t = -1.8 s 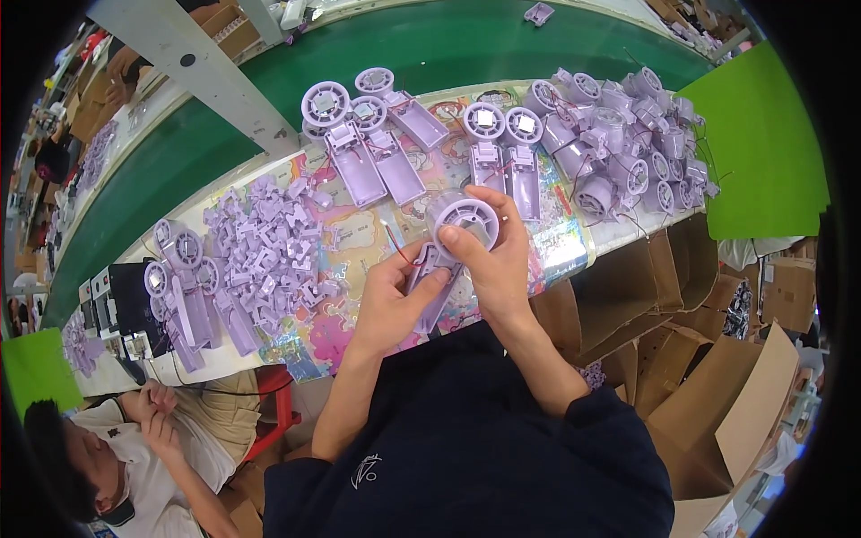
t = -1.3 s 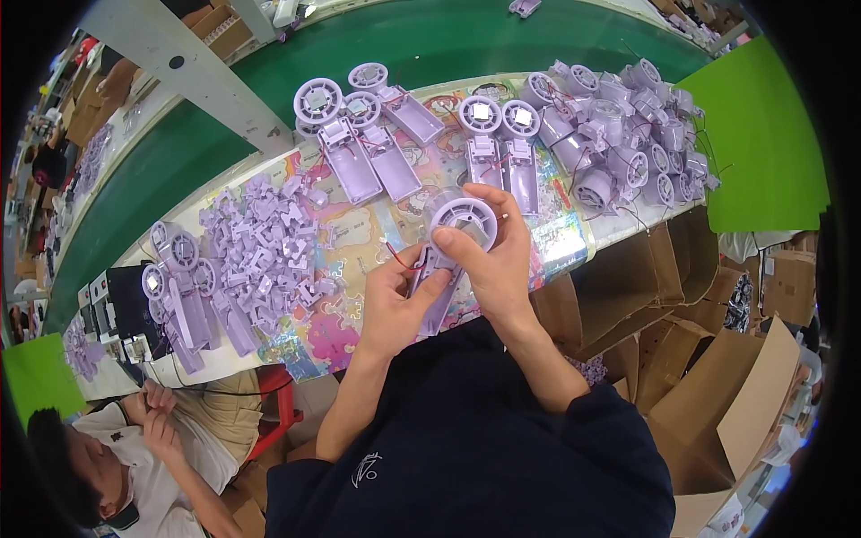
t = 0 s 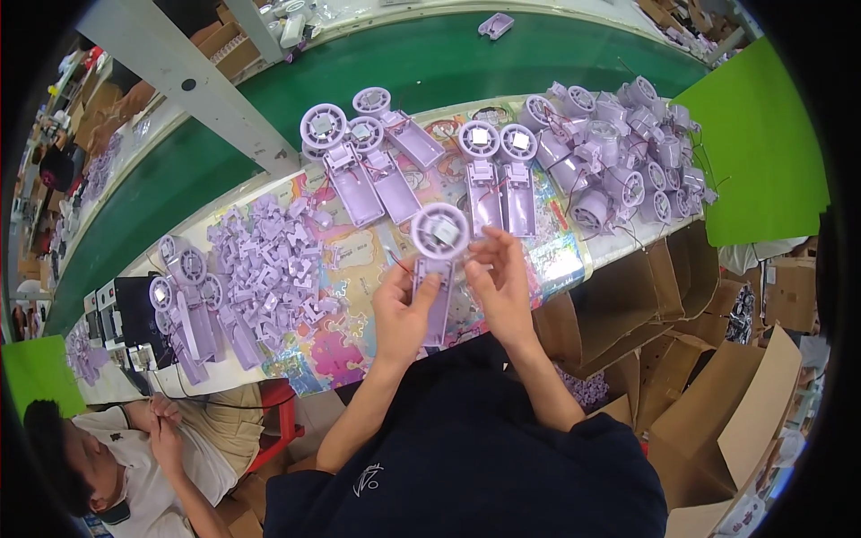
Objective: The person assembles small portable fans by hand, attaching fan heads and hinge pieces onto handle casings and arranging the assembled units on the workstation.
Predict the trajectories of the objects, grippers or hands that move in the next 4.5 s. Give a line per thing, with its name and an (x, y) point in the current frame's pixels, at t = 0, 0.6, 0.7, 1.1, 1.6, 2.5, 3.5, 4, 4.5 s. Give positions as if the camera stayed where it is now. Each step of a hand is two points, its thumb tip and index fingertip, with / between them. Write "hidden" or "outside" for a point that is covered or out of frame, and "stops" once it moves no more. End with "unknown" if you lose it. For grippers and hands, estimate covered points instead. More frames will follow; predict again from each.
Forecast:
purple fan assembly with open handle: (436, 265) (448, 196) (457, 195) (453, 193) (447, 213) stops
small purple hinge piece: hidden hidden hidden hidden hidden (419, 70) (412, 47) (412, 336) hidden
left hand: (433, 272)/(426, 250) (443, 213)/(435, 201) (446, 212)/(436, 192) (434, 262)/(426, 237) (433, 277)/(423, 251) (431, 274)/(431, 265) (426, 268)/(424, 262) (403, 312)/(398, 285) (398, 319)/(395, 297)
right hand: (458, 268)/(477, 232) (459, 254)/(470, 227) (462, 240)/(473, 215) (459, 234)/(471, 210) (362, 273)/(347, 259) (422, 91)/(423, 69) (424, 62)/(410, 49) (441, 343)/(417, 333) (370, 302)/(342, 272)

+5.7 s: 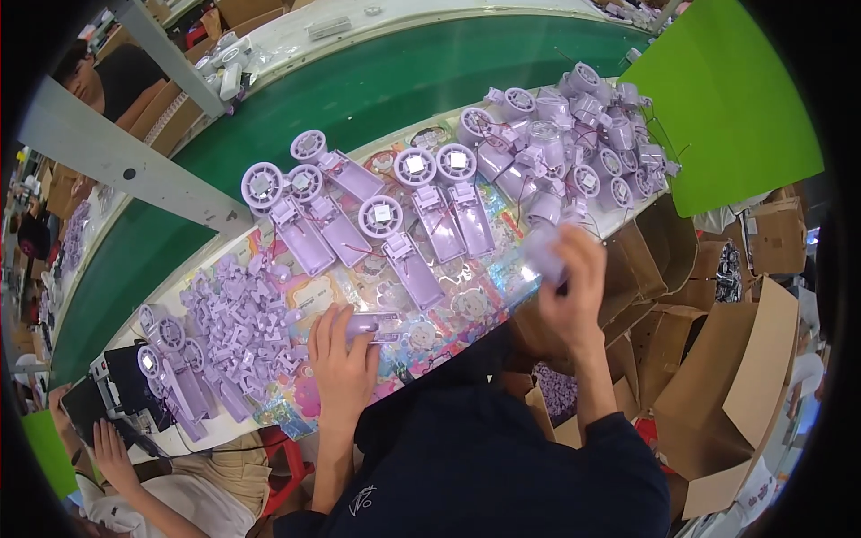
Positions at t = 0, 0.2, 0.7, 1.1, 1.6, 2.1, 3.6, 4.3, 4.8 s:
purple handle casing: (373, 327) (371, 328) (379, 328) (386, 345) (384, 356) (378, 347) (353, 208) (345, 247) (345, 247)
round purple fan head: (545, 256) (501, 293) (504, 311) (494, 329) (437, 337) (425, 337) (353, 156) (336, 183) (336, 183)
purple fan assembly with open handle: (334, 164) (334, 164) (334, 164) (334, 164) (334, 164) (334, 164) (334, 164) (334, 164) (312, 157)
left hand: (374, 348)/(367, 336) (374, 348)/(362, 321) (384, 341)/(378, 302) (395, 354)/(391, 309) (412, 360)/(408, 317) (409, 349)/(399, 316) (370, 212)/(331, 183) (340, 259)/(316, 236) (375, 310)/(373, 298)
right hand: (556, 270)/(555, 243) (502, 312)/(487, 301) (487, 319)/(509, 286) (495, 344)/(479, 318) (456, 355)/(415, 342) (445, 344)/(403, 328) (474, 295)/(473, 287) (477, 295)/(475, 288) (284, 149)/(277, 131)

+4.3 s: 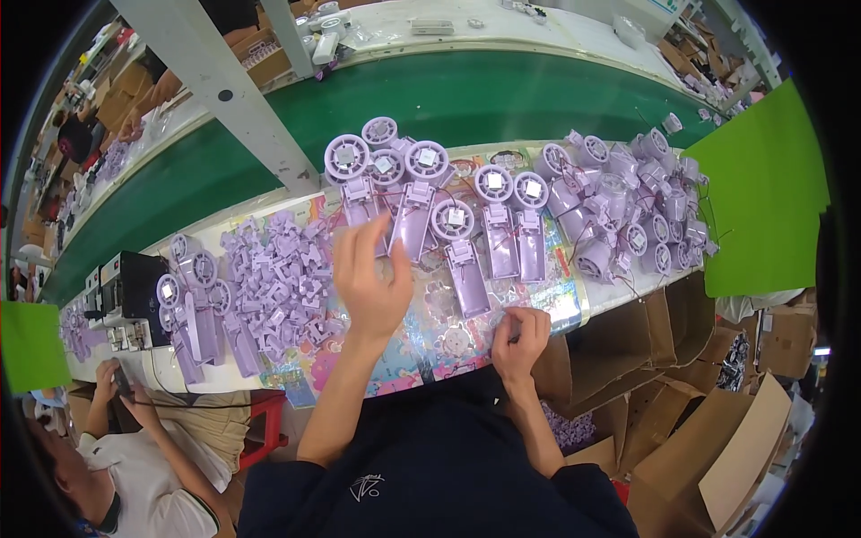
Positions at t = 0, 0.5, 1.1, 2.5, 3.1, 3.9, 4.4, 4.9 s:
purple fan assembly with open handle: (398, 145) (388, 145) (431, 155) stops
left hand: (400, 248)/(384, 219) (412, 306)/(414, 294) (417, 299)/(418, 292) (425, 299)/(424, 293) (424, 301)/(419, 298) unknown
right hand: (510, 317)/(511, 310) (366, 128)/(363, 109) (397, 137)/(403, 125) (549, 284)/(552, 299) stops

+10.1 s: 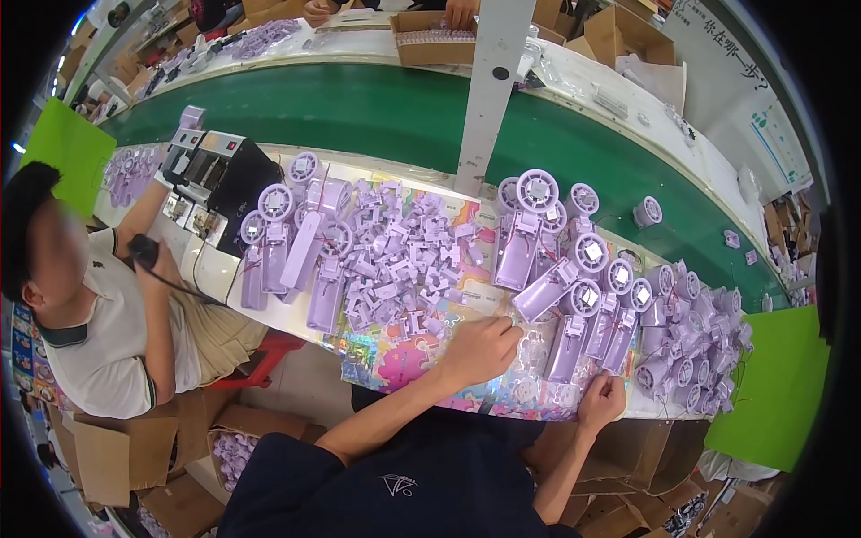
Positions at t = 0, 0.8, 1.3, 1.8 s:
round purple fan head: (647, 213) (647, 213) (647, 213) (633, 186)
right hand: (605, 372)/(602, 390) (609, 375)/(604, 392) (642, 227)/(653, 215) (622, 202)/(637, 173)

